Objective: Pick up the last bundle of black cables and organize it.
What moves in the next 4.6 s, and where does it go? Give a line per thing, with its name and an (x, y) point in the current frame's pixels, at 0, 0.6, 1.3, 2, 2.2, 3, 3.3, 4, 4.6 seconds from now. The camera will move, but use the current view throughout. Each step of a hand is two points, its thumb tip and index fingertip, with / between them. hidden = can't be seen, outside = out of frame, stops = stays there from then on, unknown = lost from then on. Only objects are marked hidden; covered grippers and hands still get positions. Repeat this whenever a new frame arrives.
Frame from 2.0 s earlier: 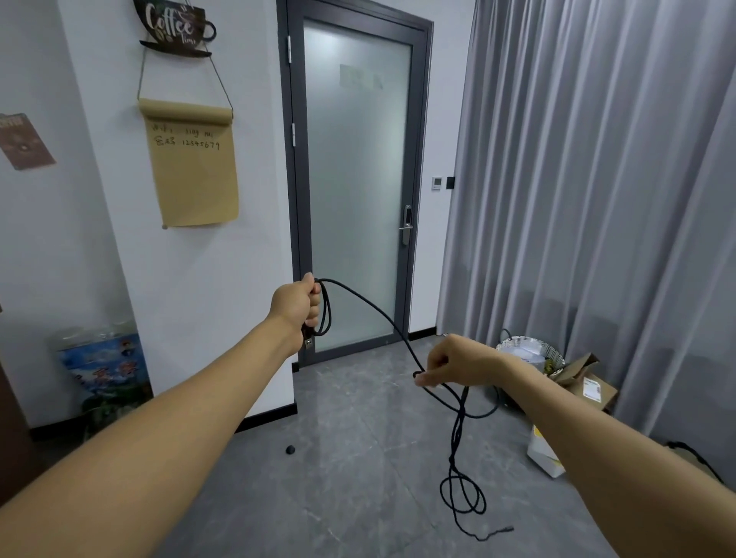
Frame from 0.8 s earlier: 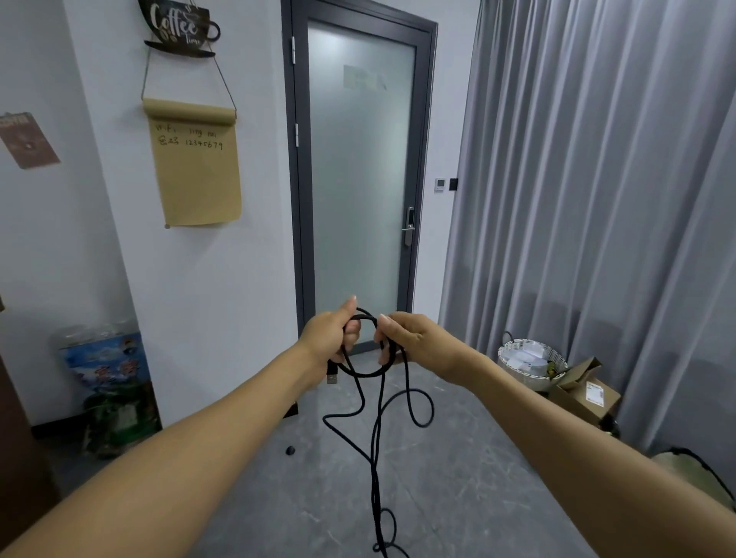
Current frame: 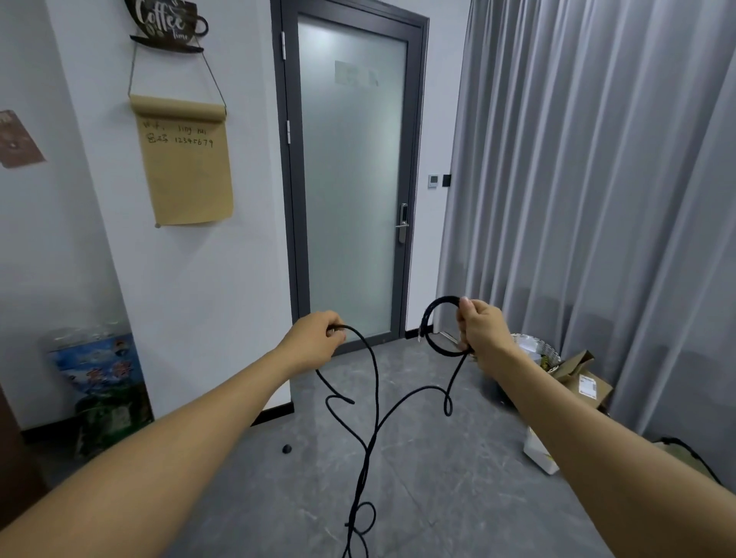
black USB cable: (408, 394) (386, 408) (403, 379) (366, 334) (328, 314) (336, 329) (351, 343) (372, 359) (285, 324)
left hand: (343, 328)/(343, 335) (370, 326)/(374, 335) (385, 331)/(387, 350) (326, 301)/(330, 319) (282, 291)/(291, 303) (320, 300)/(329, 320) (341, 306)/(354, 327) (351, 311)/(347, 339) (248, 315)/(245, 322)
right hand: (462, 299)/(456, 321) (379, 337)/(371, 379) (413, 315)/(401, 343) (383, 327)/(379, 358) (405, 332)/(404, 355) (337, 309)/(345, 327) (353, 293)/(354, 310) (361, 295)/(364, 320) (422, 338)/(424, 347)

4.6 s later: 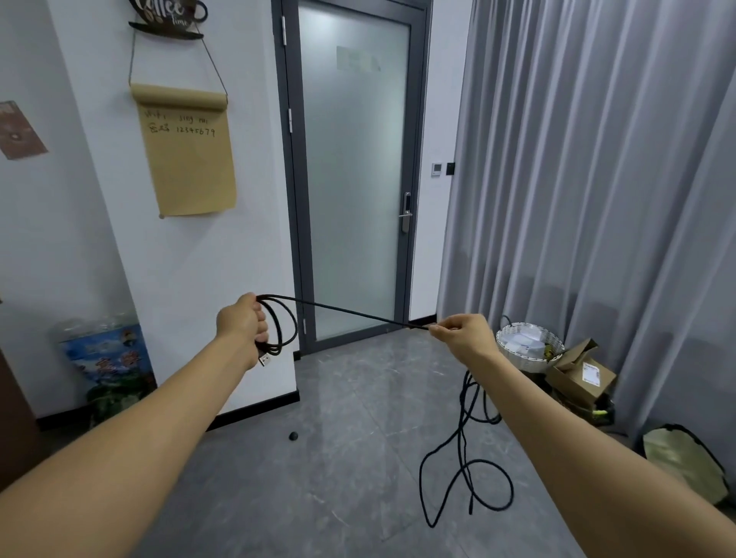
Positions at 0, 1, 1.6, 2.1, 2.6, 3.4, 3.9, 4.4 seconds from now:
black USB cable: (293, 311) (393, 354) (354, 342) (328, 330) (310, 320) (388, 382) (395, 404) (385, 391)
left hand: (256, 302)/(254, 308) (359, 303)/(369, 332) (323, 313)/(310, 327) (291, 314)/(284, 322) (271, 310)/(268, 317) (351, 318)/(346, 343) (404, 362)/(381, 382) (369, 330)/(370, 364)
right hand: (428, 324)/(430, 333) (373, 303)/(384, 310) (406, 340)/(416, 353) (442, 379)/(453, 387) (435, 358)/(447, 379) (397, 344)/(402, 353) (380, 337)/(385, 345) (383, 329)/(378, 321)

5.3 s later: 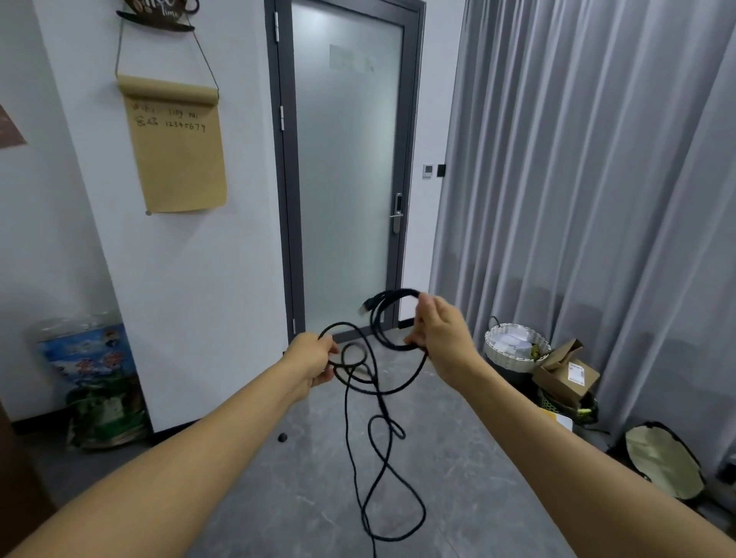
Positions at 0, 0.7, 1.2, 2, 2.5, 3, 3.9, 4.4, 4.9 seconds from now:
black USB cable: (377, 351) (404, 383) (407, 387) (312, 337) (367, 369) (337, 355) (347, 359) (345, 325) (356, 321)
left hand: (328, 340)/(338, 353) (404, 315)/(402, 323) (389, 312)/(391, 339) (271, 297)/(278, 326) (352, 314)/(362, 341) (317, 315)/(315, 338) (324, 331)/(333, 339) (315, 293)/(317, 307) (325, 280)/(328, 300)
right hand: (421, 294)/(417, 318) (406, 317)/(414, 343) (399, 317)/(405, 346) (360, 353)/(359, 361) (351, 320)/(362, 337) (386, 358)/(394, 372) (389, 368)/(390, 369) (451, 445)/(447, 441) (387, 339)/(391, 352)

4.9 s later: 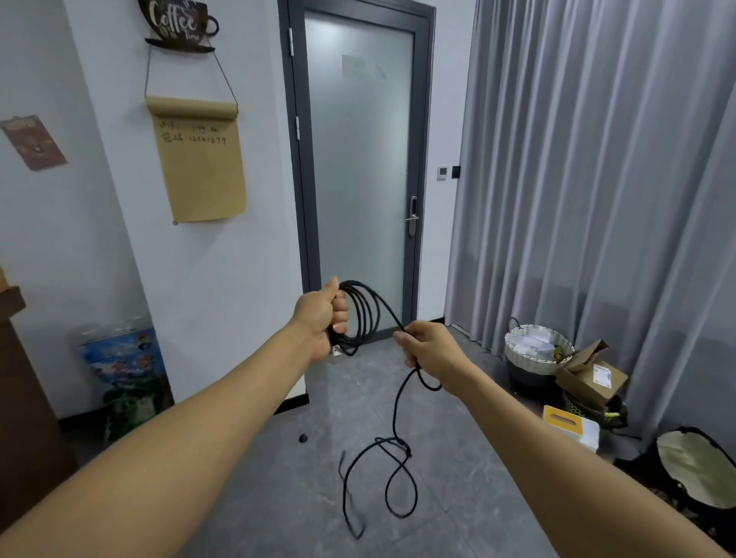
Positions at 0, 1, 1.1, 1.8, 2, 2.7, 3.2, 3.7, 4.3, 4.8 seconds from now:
black USB cable: (365, 316) (307, 318) (316, 320) (376, 351) (378, 352) (361, 389) (328, 361) (289, 341) (327, 353) (373, 375)
left hand: (335, 277)/(337, 296) (278, 291)/(281, 309) (289, 290)/(295, 308) (351, 302)/(360, 323) (352, 297)/(354, 324) (353, 321)/(364, 346) (304, 320)/(287, 345) (261, 310)/(265, 323) (313, 307)/(315, 338) (353, 320)/(356, 362)
right hand: (395, 333)/(399, 346) (391, 348)/(397, 365) (371, 348)/(370, 356) (360, 310)/(378, 314) (362, 303)/(370, 313) (357, 333)/(363, 351) (384, 348)/(389, 363) (415, 359)/(413, 365) (343, 347)/(340, 352) (369, 325)/(371, 335)

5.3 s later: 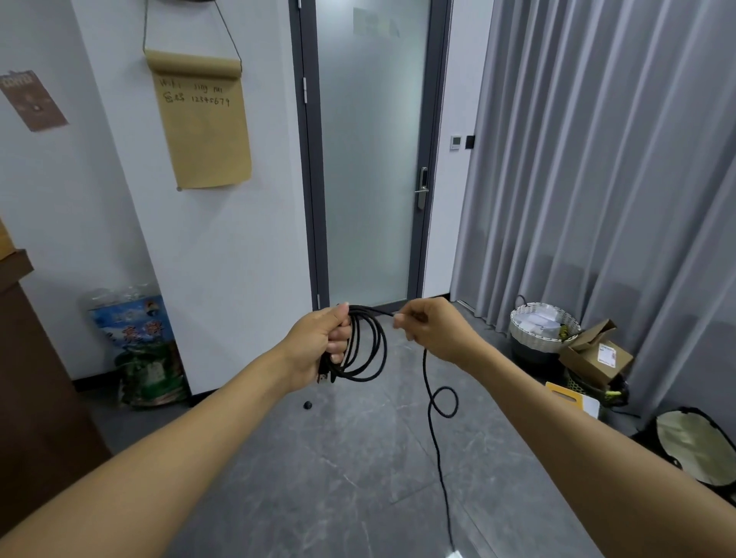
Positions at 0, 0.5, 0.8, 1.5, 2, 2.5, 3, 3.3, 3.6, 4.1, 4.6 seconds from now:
black USB cable: (362, 343) (295, 334) (315, 324) (377, 345) (333, 347) (315, 323) (372, 360) (370, 365) (342, 351) (285, 333) (343, 339)
left hand: (347, 303)/(339, 325) (271, 304)/(268, 317) (294, 291)/(294, 313) (356, 300)/(360, 327) (317, 315)/(305, 327) (302, 294)/(300, 315) (360, 310)/(363, 335) (361, 310)/(356, 338) (327, 310)/(312, 331) (262, 299)/(259, 320) (334, 304)/(335, 328)
right hand: (393, 313)/(395, 329) (439, 335)/(440, 341) (366, 349)/(359, 353) (373, 304)/(369, 309) (405, 324)/(406, 333) (386, 351)/(384, 356) (358, 328)/(360, 335) (363, 318)/(375, 323) (394, 320)/(401, 332) (422, 339)/(420, 344) (343, 346)/(342, 347)

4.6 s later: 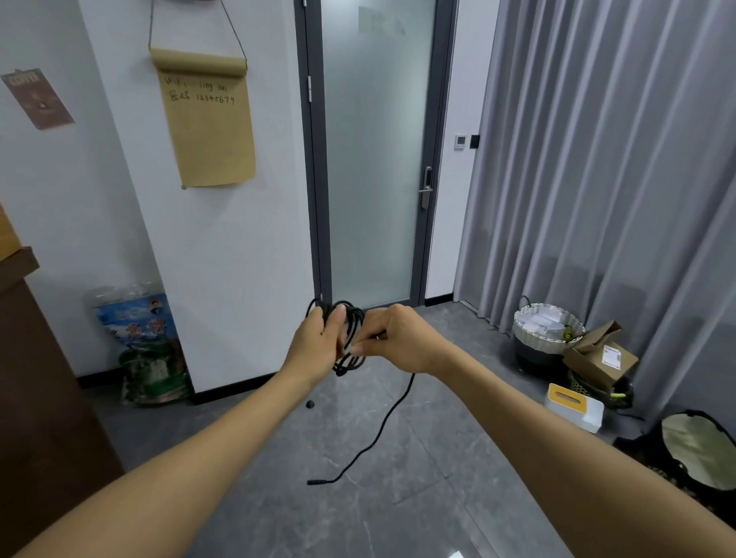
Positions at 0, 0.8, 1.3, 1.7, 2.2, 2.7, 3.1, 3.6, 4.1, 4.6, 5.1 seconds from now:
black USB cable: (348, 339) (346, 363) (286, 336) (345, 351) (396, 373) (380, 402) (389, 361) (385, 339) (388, 357) (382, 349) (384, 353)
left hand: (340, 304)/(341, 328) (340, 323)/(320, 340) (272, 301)/(273, 320) (348, 316)/(338, 340) (378, 313)/(376, 346) (398, 343)/(373, 359) (387, 324)/(381, 350) (358, 284)/(370, 324) (366, 305)/(363, 346) (360, 295)/(357, 330) (364, 288)/(356, 328)
right hand: (349, 346)/(348, 348) (396, 327)/(400, 333) (426, 337)/(424, 341) (354, 358)/(351, 358) (382, 344)/(387, 323) (391, 358)/(404, 373) (409, 337)/(411, 357) (386, 332)/(388, 345) (403, 321)/(400, 319) (378, 339)/(371, 336) (373, 330)/(377, 333)

